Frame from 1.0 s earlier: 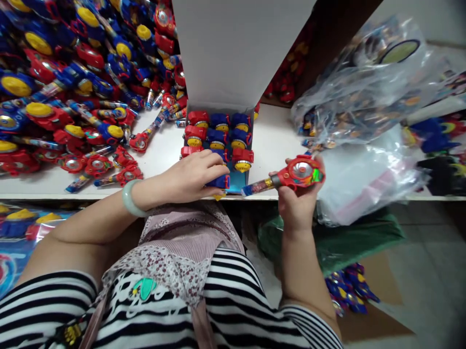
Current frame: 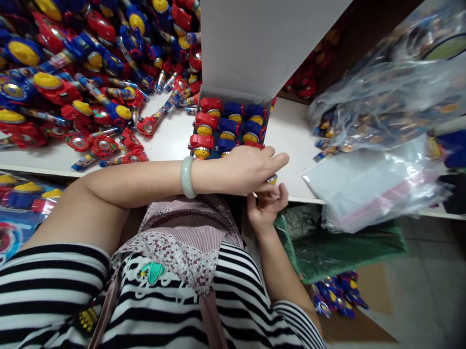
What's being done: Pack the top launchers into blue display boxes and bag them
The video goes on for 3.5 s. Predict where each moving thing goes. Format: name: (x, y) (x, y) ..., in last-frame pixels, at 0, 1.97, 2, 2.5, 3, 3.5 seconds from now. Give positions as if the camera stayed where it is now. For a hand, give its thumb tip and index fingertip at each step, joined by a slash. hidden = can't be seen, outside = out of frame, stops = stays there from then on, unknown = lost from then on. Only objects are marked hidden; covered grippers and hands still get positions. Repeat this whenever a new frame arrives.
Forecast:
red top launcher: (269, 178) hidden hidden (251, 174) stops

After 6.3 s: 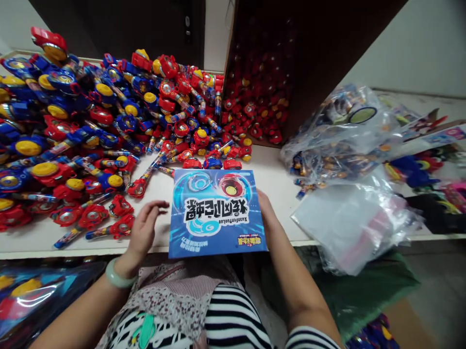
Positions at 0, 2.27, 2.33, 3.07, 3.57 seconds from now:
blue display box: (217, 211) (207, 222) stops
clear plastic bag: hidden (305, 176) (311, 166) (288, 181) (262, 150)
left hand: (160, 206)/(167, 202) (266, 185)/(270, 147) (268, 166)/(268, 132) (296, 135)/(287, 154) (264, 56)/(259, 114)

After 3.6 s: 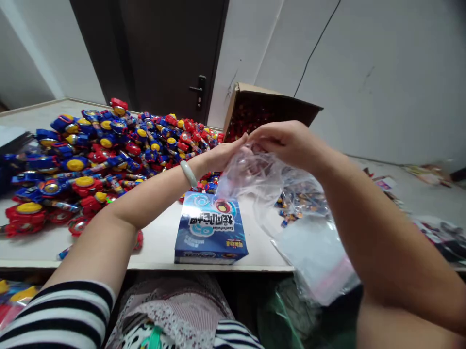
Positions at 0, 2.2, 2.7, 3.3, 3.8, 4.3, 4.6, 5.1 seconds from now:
clear plastic bag: (251, 174) (223, 179) (221, 179) (213, 183) (216, 181) (215, 180) (212, 186) (212, 195)
left hand: (251, 135)/(249, 158) (191, 191)/(189, 197) (188, 188)/(186, 191) (180, 192)/(178, 188) (189, 178)/(188, 179) (180, 194)/(182, 192) (179, 201)/(176, 189) (176, 215)/(181, 213)
right hand: (251, 143)/(243, 146) (223, 199)/(223, 203) unknown

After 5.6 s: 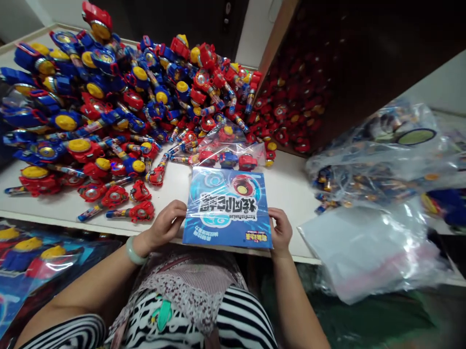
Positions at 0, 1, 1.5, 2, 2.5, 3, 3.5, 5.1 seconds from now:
clear plastic bag: (229, 179) (228, 198) (224, 207) (226, 200) (224, 210) (227, 207) (224, 214) (223, 216)
left hand: (183, 214)/(189, 216) (172, 247)/(180, 250) (172, 252)/(173, 246) (181, 228)/(190, 216) (179, 239)/(181, 239) (187, 253)/(189, 249) (162, 240)/(158, 241) (143, 258)/(148, 256)
right hand: (268, 217)/(264, 215) (270, 259)/(268, 259) (260, 265)/(268, 262) (259, 232)/(256, 220) (259, 249)/(254, 246) (244, 256)/(245, 258) (265, 271)/(268, 270) (136, 258)/(143, 262)

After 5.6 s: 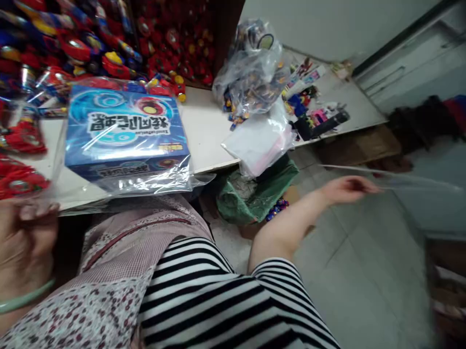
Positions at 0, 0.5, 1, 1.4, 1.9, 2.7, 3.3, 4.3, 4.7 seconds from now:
blue display box: (127, 136) (127, 136) (127, 136) (127, 136) (127, 136) (127, 136) (127, 136) (135, 119) (133, 118)
clear plastic bag: (132, 142) (128, 150) (141, 152) (143, 149) (147, 147) (146, 146) (149, 142) (137, 125) (134, 123)
thin clear adhesive backing strip: (183, 189) (247, 185) hidden hidden hidden hidden hidden hidden hidden

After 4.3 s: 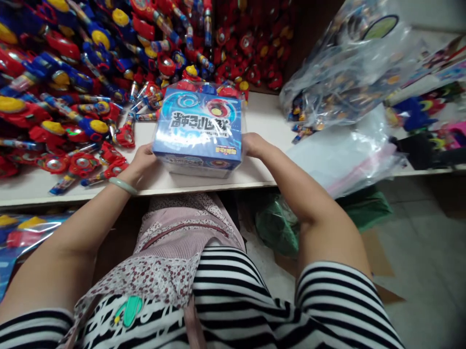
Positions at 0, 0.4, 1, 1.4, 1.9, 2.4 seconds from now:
blue display box: (199, 128) (197, 127) (195, 125) (211, 123) (206, 125) (206, 125)
clear plastic bag: (199, 132) (196, 130) (192, 128) (210, 127) stops

